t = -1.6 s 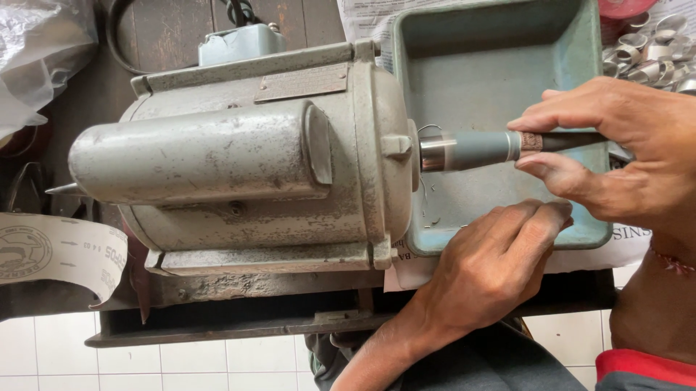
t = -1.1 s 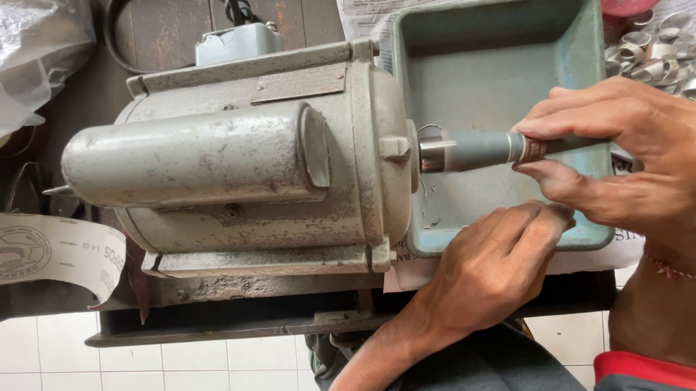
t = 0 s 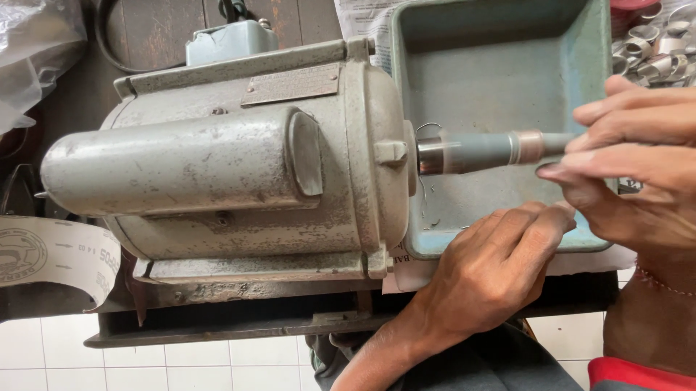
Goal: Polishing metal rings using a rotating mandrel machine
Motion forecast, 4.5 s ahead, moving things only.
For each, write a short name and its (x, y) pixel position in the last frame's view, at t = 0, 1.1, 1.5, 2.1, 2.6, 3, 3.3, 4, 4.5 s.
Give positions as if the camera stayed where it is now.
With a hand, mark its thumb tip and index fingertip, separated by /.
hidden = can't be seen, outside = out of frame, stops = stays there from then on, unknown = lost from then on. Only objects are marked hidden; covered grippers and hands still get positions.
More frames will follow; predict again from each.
patterned silver ring: (530, 147) (530, 147) (535, 144) (558, 149) (543, 147) (530, 149) (544, 149) (539, 143) (538, 150)
left hand: (537, 223)/(568, 214) (547, 227)/(567, 218) (538, 222)/(562, 219) (536, 225)/(565, 221) (547, 226)/(560, 229) (537, 228)/(565, 221) (545, 225)/(561, 226) (551, 225)/(564, 222) (555, 224)/(556, 237)
right hand: (553, 161)/(555, 170) (568, 181)/(545, 163) (534, 146)/(527, 114) (540, 159)/(565, 122) (528, 159)/(543, 119) (520, 155)/(525, 119) (526, 159)/(538, 136) (529, 155)/(525, 148) (528, 167)/(544, 127)

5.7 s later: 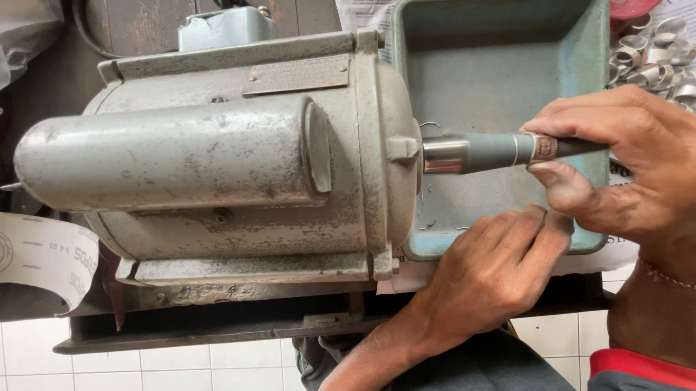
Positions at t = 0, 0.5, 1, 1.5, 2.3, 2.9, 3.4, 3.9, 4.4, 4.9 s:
patterned silver ring: (544, 148) (543, 145) (604, 143) (657, 195) (651, 157) (577, 152) (574, 154) (571, 152) (565, 153) (573, 154)
left hand: (548, 225)/(559, 219) (545, 225)/(558, 218) (547, 221)/(556, 220) (558, 225)/(562, 213) (564, 223)/(563, 215) (553, 222)/(560, 213) (546, 222)/(559, 212) (546, 226)/(561, 211) (554, 224)/(558, 217) (553, 222)/(561, 213)
right hand: (532, 157)/(547, 121) (535, 153)/(539, 121) (587, 160)/(614, 126) (638, 202)/(676, 193) (622, 168)/(682, 141) (556, 168)/(597, 139) (560, 161)/(582, 146) (554, 162)/(578, 137) (551, 165)/(578, 134) (556, 154)/(581, 134)

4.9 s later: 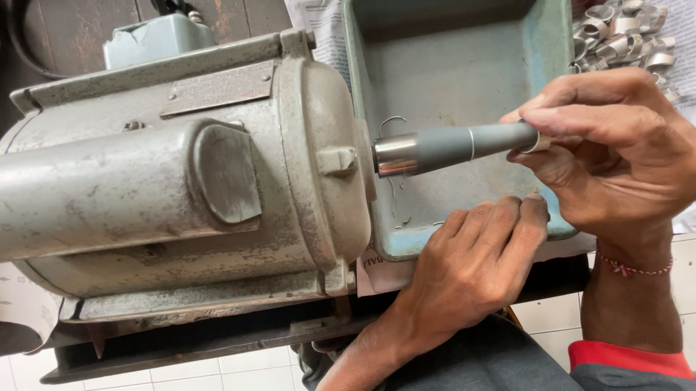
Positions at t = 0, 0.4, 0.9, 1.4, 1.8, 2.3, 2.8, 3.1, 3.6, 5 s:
right hand: (522, 142)/(545, 119) (503, 146)/(536, 136) (504, 144)/(536, 135) (508, 142)/(536, 127) (508, 147)/(536, 139) (519, 154)/(552, 125) (511, 160)/(513, 120) (510, 160)/(529, 111) (509, 171)/(520, 125) (516, 156)/(538, 120)

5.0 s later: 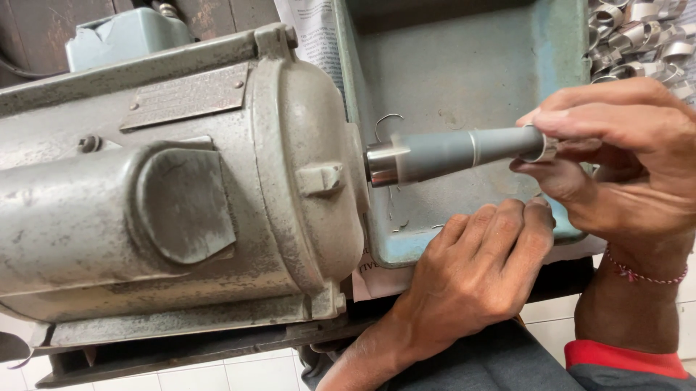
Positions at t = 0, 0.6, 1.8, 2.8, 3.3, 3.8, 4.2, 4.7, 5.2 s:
patterned silver ring: (542, 144) (536, 141) (543, 142) (541, 148) (630, 137) (569, 208) (550, 210) (534, 208) (529, 209)
left hand: (537, 223)/(537, 206) (534, 219)/(535, 208) (536, 223)/(535, 205) (533, 222)/(535, 208) (539, 216)/(536, 210) (539, 250)/(535, 215) (522, 236)/(530, 206) (501, 229)/(519, 210) (502, 229)/(511, 198)
right hand: (521, 159)/(546, 120) (507, 162)/(533, 109) (518, 158)/(563, 119) (517, 162)/(539, 140) (623, 147)/(648, 121) (566, 231)/(604, 188) (551, 234)/(563, 203) (534, 219)/(551, 183) (534, 225)/(550, 203)

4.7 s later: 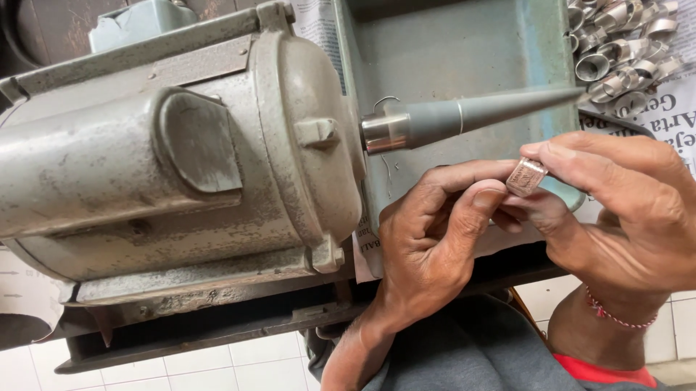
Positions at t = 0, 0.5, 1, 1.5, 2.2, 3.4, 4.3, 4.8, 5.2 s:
patterned silver ring: (525, 177) (522, 179) (528, 181) (533, 177) (620, 131) (565, 108) (565, 102) (558, 108) (560, 109)
left hand: (491, 189)/(508, 173) (492, 191)/(501, 163) (501, 187)/(511, 168) (509, 192)/(509, 170) (514, 200)/(520, 174) (511, 211)/(514, 181) (518, 215)/(516, 183) stops
right hand: (526, 187)/(541, 151) (527, 194)/(541, 171) (528, 183)/(550, 160) (532, 194)/(558, 162) (601, 161)/(651, 108) (528, 114)/(568, 89) (529, 111)/(565, 80) (527, 124)/(561, 87) (529, 121)/(564, 86)

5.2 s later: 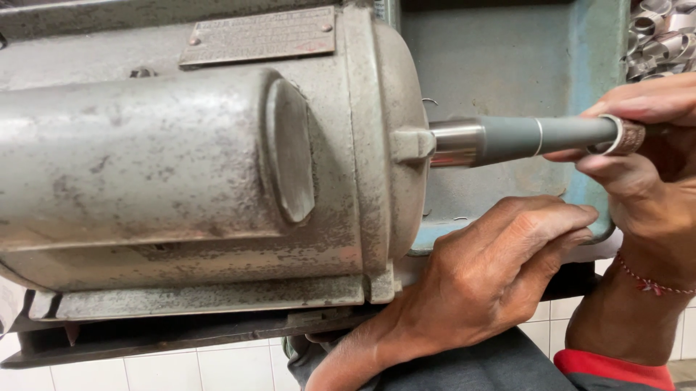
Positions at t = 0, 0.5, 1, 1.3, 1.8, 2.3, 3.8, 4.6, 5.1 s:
patterned silver ring: (621, 136) (622, 131) (620, 129) (623, 130) (633, 134) (641, 134) (617, 130) stops
left hand: (574, 247)/(588, 217) (575, 246)/(586, 216) (576, 241)/(588, 213) (575, 243)/(587, 216) (576, 241)/(591, 216) (572, 240)/(589, 216) (557, 227)/(584, 214) stops
right hand: (585, 144)/(628, 112) (578, 142)/(628, 107) (573, 133)/(634, 106) (578, 137)/(632, 104) (605, 142)/(634, 110) (616, 139)/(644, 106) (573, 138)/(639, 107) (565, 149)/(640, 117) (568, 150)/(643, 120)

